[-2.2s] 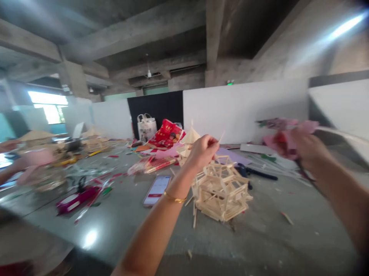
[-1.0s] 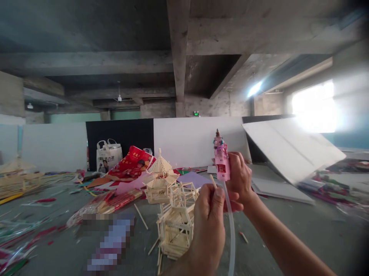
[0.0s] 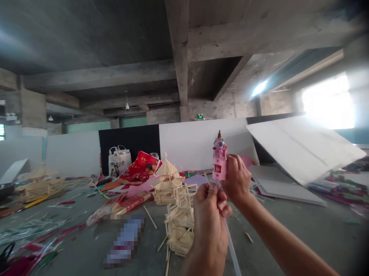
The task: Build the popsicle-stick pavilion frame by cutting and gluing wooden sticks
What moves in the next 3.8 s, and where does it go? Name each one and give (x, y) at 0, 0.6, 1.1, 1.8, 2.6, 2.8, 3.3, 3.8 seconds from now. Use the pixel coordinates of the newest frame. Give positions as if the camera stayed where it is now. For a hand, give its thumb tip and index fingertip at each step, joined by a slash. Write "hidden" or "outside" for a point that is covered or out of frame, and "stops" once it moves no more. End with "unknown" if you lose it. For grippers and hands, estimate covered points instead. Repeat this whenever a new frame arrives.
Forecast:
pink hot glue gun: (220, 159) (236, 157) (225, 165) (224, 168) (221, 168) (222, 169) (219, 171) hidden
long translucent glue stick: (231, 245) (300, 159) (268, 164) (267, 170) (260, 169) (261, 170) (258, 173) hidden
short thin wooden stick: (208, 180) (191, 157) (189, 165) (187, 170) (183, 174) (184, 174) (181, 180) (181, 186)
left hand: (218, 181)/(218, 192) (193, 160)/(192, 161) (189, 169)/(190, 171) (188, 173)/(188, 177) (186, 175)/(186, 178) (185, 174)/(185, 176) (179, 184)/(179, 189) (178, 189)/(180, 194)
right hand: (226, 165)/(223, 160) (234, 152)/(229, 164) (224, 159)/(223, 176) (222, 164)/(226, 180) (216, 169)/(212, 173) (216, 169)/(210, 170) (212, 176)/(218, 183) unknown

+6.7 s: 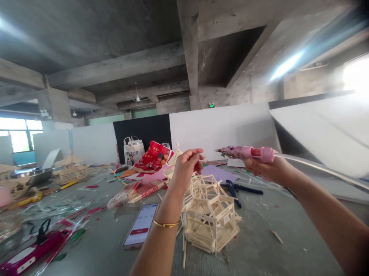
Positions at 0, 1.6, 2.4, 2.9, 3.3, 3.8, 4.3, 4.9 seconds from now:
pink hot glue gun: hidden (247, 158) (246, 159) (246, 159) (249, 151) (252, 143) (249, 143) (248, 145)
long translucent glue stick: hidden (320, 172) (317, 173) (315, 172) (288, 195) (265, 216) (276, 223) (274, 224)
short thin wooden stick: (202, 158) (211, 163) (210, 164) (210, 164) (211, 163) (248, 168) (253, 173) (243, 171)
left hand: (202, 155)/(203, 151) (214, 160)/(212, 164) (214, 161)/(212, 164) (213, 161)/(212, 164) (212, 161)/(211, 164) (254, 173)/(253, 181) (265, 175)/(269, 195) (253, 173)/(258, 191)

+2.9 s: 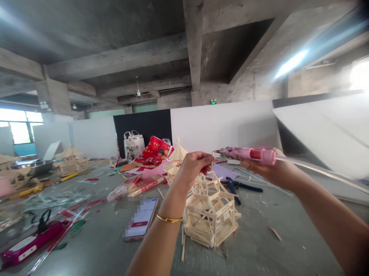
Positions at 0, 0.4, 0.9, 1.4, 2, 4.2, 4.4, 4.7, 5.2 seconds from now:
pink hot glue gun: (251, 156) (254, 148) (257, 140) (254, 140) (252, 142) (247, 141) (245, 142) (242, 144) (238, 147)
long translucent glue stick: (326, 171) (293, 194) (267, 213) (280, 222) (277, 222) (209, 211) (239, 216) (213, 213) (212, 172)
short thin wooden stick: (213, 160) (214, 159) (253, 166) (259, 170) (248, 169) (226, 158) (231, 159) (224, 158) (221, 162)
left hand: (216, 157)/(214, 161) (215, 157)/(213, 161) (259, 171)/(257, 178) (272, 172)/(274, 193) (258, 170)/(263, 189) (238, 164)/(239, 172) (241, 168)/(239, 176) (238, 165)/(238, 173) (234, 166)/(235, 174)

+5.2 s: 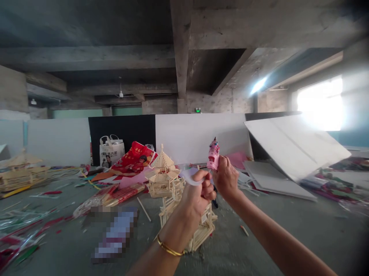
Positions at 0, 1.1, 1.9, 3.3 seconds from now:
pink hot glue gun: (214, 155) (225, 149) (225, 160) (219, 163)
long translucent glue stick: (190, 179) (224, 213) (273, 159) (269, 164)
short thin wooden stick: (198, 169) (210, 165) (184, 160) (182, 167)
left hand: (209, 173)/(210, 179) (210, 167)/(211, 180) (186, 163)/(185, 162) (182, 170)/(181, 172)
right hand: (218, 166)/(217, 162) (227, 157)/(227, 155) (223, 158)/(226, 173) (213, 166)/(206, 163)

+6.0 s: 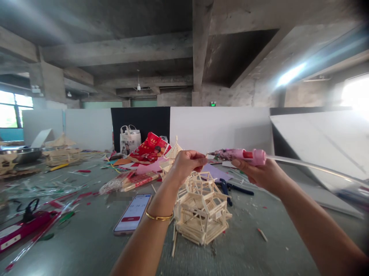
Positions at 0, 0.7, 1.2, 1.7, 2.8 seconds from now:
pink hot glue gun: (243, 157) (244, 156) (243, 158) (239, 158) (244, 150)
long translucent glue stick: (320, 167) (320, 168) (321, 170) (317, 173) (368, 195)
left hand: (210, 160)/(207, 160) (211, 159)/(207, 159) (210, 159)/(208, 158) (208, 162)/(205, 159) (250, 187)/(257, 188)
right hand: (233, 162)/(227, 160) (232, 161)/(228, 159) (232, 163)/(225, 157) (229, 166)/(221, 158) (248, 151)/(239, 155)

